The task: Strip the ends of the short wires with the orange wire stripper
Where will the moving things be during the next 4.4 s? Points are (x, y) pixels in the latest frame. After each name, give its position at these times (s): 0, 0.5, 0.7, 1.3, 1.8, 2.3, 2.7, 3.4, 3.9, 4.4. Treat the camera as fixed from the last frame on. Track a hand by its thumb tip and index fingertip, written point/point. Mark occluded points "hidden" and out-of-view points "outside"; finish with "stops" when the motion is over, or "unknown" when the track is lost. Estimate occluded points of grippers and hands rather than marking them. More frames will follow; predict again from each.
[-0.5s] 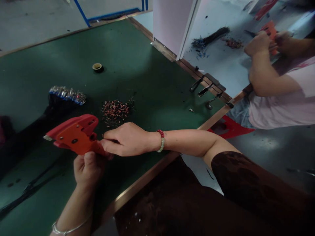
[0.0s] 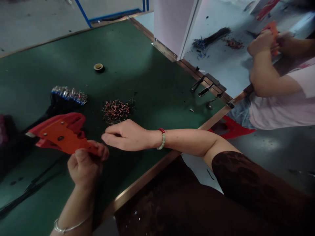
orange wire stripper: hidden (65, 140) (67, 143) (71, 144) (79, 146) (82, 147) (82, 147) (83, 148) stops
short black wire: hidden hidden hidden (103, 113) (102, 122) (103, 123) (102, 123) (103, 125) stops
right hand: (100, 137)/(118, 143) (119, 103)/(110, 105) (118, 105)/(111, 106) (111, 113)/(101, 112) (108, 120)/(103, 121) (108, 122)/(103, 123) (108, 122)/(103, 124) (109, 123)/(104, 126) stops

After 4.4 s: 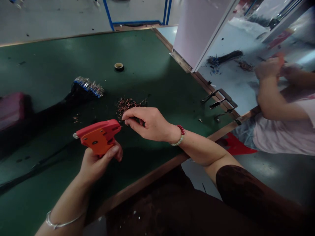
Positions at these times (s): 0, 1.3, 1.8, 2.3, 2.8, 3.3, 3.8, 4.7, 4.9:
short black wire: (122, 121) (122, 119) (126, 114) (126, 112) (124, 116) (124, 117) (123, 119) stops
left hand: (119, 145)/(118, 154) (121, 146)/(121, 148) (110, 148)/(124, 145) (108, 145)/(123, 141) (109, 146)/(122, 143) (109, 146)/(121, 143) (113, 147)/(122, 144) (116, 147)/(121, 149) (117, 147)/(119, 150)
right hand: (128, 119)/(122, 121) (127, 119)/(124, 120) (131, 112)/(126, 113) (132, 110)/(127, 112) (128, 115)/(125, 118) (129, 116)/(125, 117) (128, 118)/(124, 120) stops

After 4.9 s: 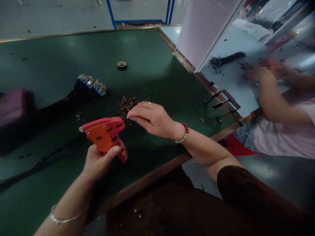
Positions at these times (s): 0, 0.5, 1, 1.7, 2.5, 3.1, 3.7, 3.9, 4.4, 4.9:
orange wire stripper: (104, 134) (103, 135) (104, 134) (78, 129) (112, 134) (110, 127) stops
short black wire: (127, 119) (126, 120) (127, 118) (143, 97) (133, 113) (125, 124) (118, 133) (119, 133) hidden hidden
left hand: (120, 146)/(122, 149) (123, 144)/(120, 154) (124, 141)/(120, 155) (109, 140)/(114, 141) (113, 136)/(105, 143) (120, 131)/(123, 129) (117, 133)/(119, 135) (116, 134)/(119, 135) (119, 134)/(117, 123) (122, 138)/(124, 131)
right hand: (131, 117)/(128, 119) (130, 119)/(126, 121) (131, 118)/(127, 120) (146, 94)/(143, 96) (135, 111)/(131, 111) (127, 126)/(125, 123) (131, 127)/(123, 127) (131, 125)/(124, 127) (129, 126)/(125, 124) (128, 133)/(125, 130)

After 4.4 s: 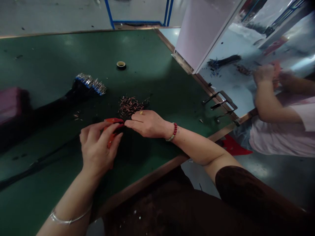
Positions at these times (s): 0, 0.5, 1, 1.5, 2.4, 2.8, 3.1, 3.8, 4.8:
orange wire stripper: (111, 131) (111, 131) (111, 131) (111, 131) (111, 131) (111, 131) (111, 131) (85, 128) (91, 127)
left hand: (119, 134)/(117, 123) (122, 138)/(124, 131) (121, 137)/(122, 137) (125, 140)/(127, 142) (121, 137)/(124, 132) (107, 131)/(102, 132) (117, 146)/(102, 147) (106, 138)/(107, 132) (121, 140)/(118, 132)
right hand: (130, 125)/(125, 124) (128, 133)/(125, 130) (127, 132)/(126, 130) (132, 134)/(138, 133) (129, 132)/(121, 128) (135, 117)/(129, 114) (136, 115)/(130, 112) (134, 118)/(134, 117) (136, 115)/(137, 115)

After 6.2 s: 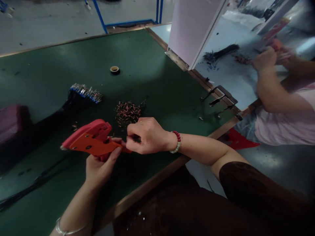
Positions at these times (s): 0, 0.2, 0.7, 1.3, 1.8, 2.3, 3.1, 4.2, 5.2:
orange wire stripper: (91, 141) (91, 141) (94, 141) (93, 142) (93, 142) (93, 143) (92, 144) (83, 136) (101, 138)
short black wire: (125, 144) (123, 148) (121, 149) (120, 149) (120, 148) (120, 147) (118, 150) (125, 124) (125, 119)
left hand: (121, 145)/(119, 141) (121, 145)/(119, 142) (122, 147)/(115, 147) (121, 148)/(115, 148) (122, 148)/(118, 144) (123, 147)/(117, 149) (119, 147)/(112, 151) (116, 143)/(114, 141) (125, 148)/(123, 145)
right hand: (128, 137)/(133, 140) (125, 142)/(131, 143) (121, 148)/(132, 148) (118, 149)/(132, 151) (119, 148)/(130, 153) (120, 150)/(130, 155) (111, 157)/(126, 160) (125, 124)/(125, 126) (128, 119)/(126, 121)

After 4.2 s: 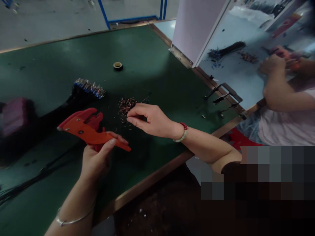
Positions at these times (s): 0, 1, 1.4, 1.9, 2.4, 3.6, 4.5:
orange wire stripper: (86, 130) (104, 133) (103, 133) (105, 133) (105, 134) (101, 134) (97, 133)
left hand: (118, 138)/(116, 136) (127, 143)/(125, 141) (127, 143)/(126, 141) (128, 144)/(126, 142) (128, 144)/(128, 143) (126, 142)/(123, 150) (124, 139)/(120, 144)

